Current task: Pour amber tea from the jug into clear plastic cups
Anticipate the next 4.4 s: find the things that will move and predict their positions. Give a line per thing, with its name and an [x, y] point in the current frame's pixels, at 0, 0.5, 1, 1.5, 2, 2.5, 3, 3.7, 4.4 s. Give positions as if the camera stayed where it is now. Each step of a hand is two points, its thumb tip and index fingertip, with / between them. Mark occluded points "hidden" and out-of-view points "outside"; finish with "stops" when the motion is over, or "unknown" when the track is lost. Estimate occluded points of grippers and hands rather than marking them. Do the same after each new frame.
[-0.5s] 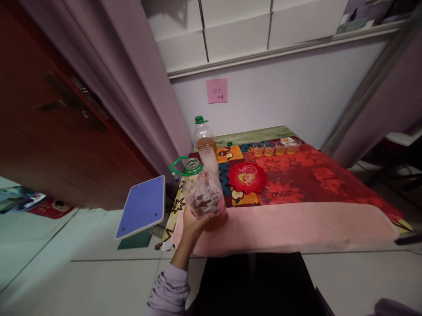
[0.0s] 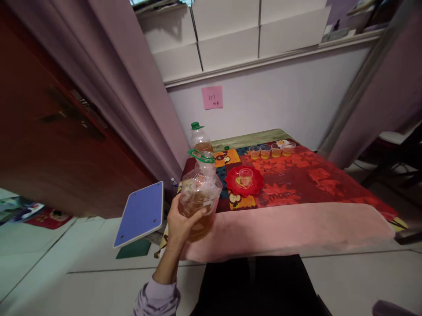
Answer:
open clear jug with green handle: [200, 197] [207, 201] [209, 195] [209, 192] [212, 190] [215, 188] [217, 186] stops
left hand: [205, 208]/[186, 193] [212, 212]/[194, 193] [212, 204]/[196, 188] [213, 200]/[196, 185] [215, 201]/[197, 186] [216, 199]/[200, 181] [218, 197]/[204, 177] stops

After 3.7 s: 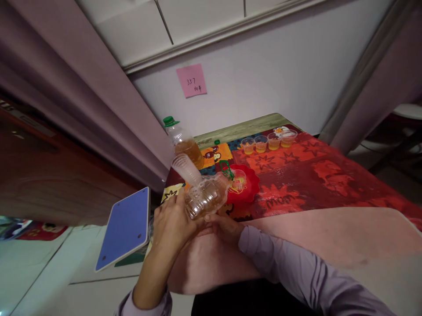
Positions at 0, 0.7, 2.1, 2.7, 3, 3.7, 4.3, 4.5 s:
open clear jug with green handle: [203, 198] [203, 199] [203, 198] [203, 198] [203, 198] [203, 199] [192, 208] [176, 216]
left hand: [204, 215]/[186, 189] [204, 216]/[185, 188] [204, 216]/[185, 188] [204, 215]/[184, 188] [205, 215]/[185, 188] [203, 215]/[184, 186] [197, 225]/[170, 207] [184, 230]/[157, 217]
right hand: [203, 220]/[196, 210] [203, 219]/[197, 210] [203, 219]/[197, 213] [204, 218]/[197, 213] [204, 218]/[197, 214] [204, 218]/[197, 212] [200, 233]/[198, 209] [197, 242]/[195, 216]

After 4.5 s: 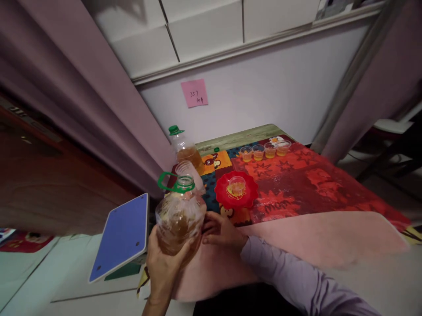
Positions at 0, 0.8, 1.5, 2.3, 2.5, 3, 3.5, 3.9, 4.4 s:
open clear jug with green handle: [181, 219] [171, 227] [170, 234] [177, 230] [176, 227] [177, 227] [180, 222] [185, 214] [190, 214]
clear plastic cup: [237, 187] [237, 184] [235, 155] stops
clear plastic cup: hidden hidden hidden hidden hidden [188, 169] [220, 179] [234, 187] [237, 187]
left hand: [188, 233]/[161, 221] [185, 244]/[155, 233] [182, 244]/[150, 237] [187, 246]/[154, 238] [186, 244]/[155, 236] [187, 247]/[156, 235] [192, 241]/[160, 227] [196, 236]/[165, 221] [198, 234]/[169, 217]
right hand: [201, 244]/[198, 220] [236, 191]/[237, 173] [232, 157]/[235, 148] [213, 152]/[214, 144] [191, 172]/[184, 166] [189, 174]/[189, 175] [220, 180]/[220, 182] [237, 193]/[234, 190] [205, 221]/[197, 211]

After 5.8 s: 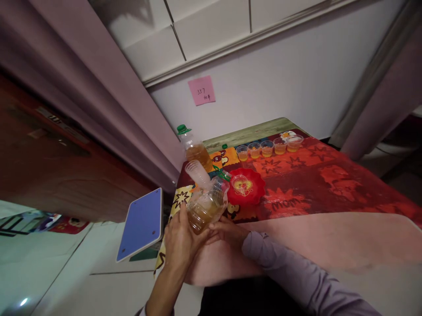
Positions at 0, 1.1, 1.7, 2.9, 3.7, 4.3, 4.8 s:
left hand: [207, 224]/[183, 203] [210, 221]/[189, 196] stops
right hand: [209, 228]/[203, 219] [212, 225]/[203, 224] [212, 225]/[202, 224] [212, 226]/[203, 227] stops

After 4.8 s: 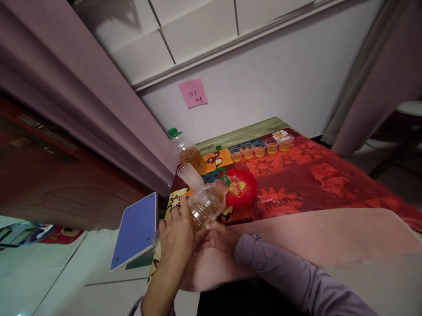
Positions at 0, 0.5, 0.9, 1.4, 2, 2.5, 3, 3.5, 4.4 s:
open clear jug with green handle: [204, 205] [204, 205] [204, 205] [205, 206] [204, 206] [205, 205] [205, 206] [201, 206] [167, 242]
clear plastic cup: [238, 185] [238, 185] [238, 185] [238, 185] [238, 185] [238, 185] [238, 185] [238, 185] [230, 189]
left hand: [202, 225]/[183, 198] [202, 225]/[183, 198] [202, 225]/[182, 198] [202, 224]/[182, 198] [202, 225]/[181, 198] [202, 226]/[181, 198] [202, 225]/[182, 199] [206, 227]/[177, 204] [180, 251]/[156, 243]
right hand: [206, 229]/[198, 235] [207, 228]/[199, 235] [207, 229]/[199, 237] [207, 229]/[200, 238] [207, 230]/[200, 237] [206, 230]/[197, 236] [206, 229]/[200, 237] [204, 230]/[202, 216] [233, 187]/[233, 180]

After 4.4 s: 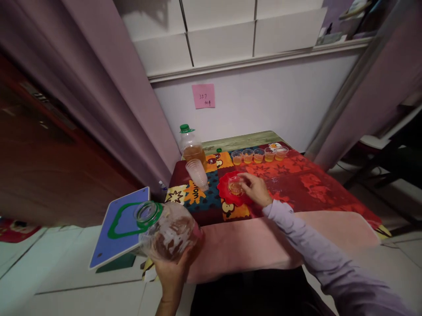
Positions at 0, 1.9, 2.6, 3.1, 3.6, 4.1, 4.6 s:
open clear jug with green handle: [170, 233] [171, 237] [172, 237] [173, 237] [173, 235] [172, 234] [183, 216]
clear plastic cup: [235, 186] [282, 154] [290, 159] stops
clear plastic cup: hidden hidden [193, 168] [193, 165] [236, 177] [236, 185] [238, 185]
right hand: [237, 185]/[236, 179] [272, 154]/[279, 148] [196, 170]/[197, 172] [195, 167]/[194, 167] [239, 180]/[237, 181] [242, 188]/[237, 181] [202, 243]/[203, 214]

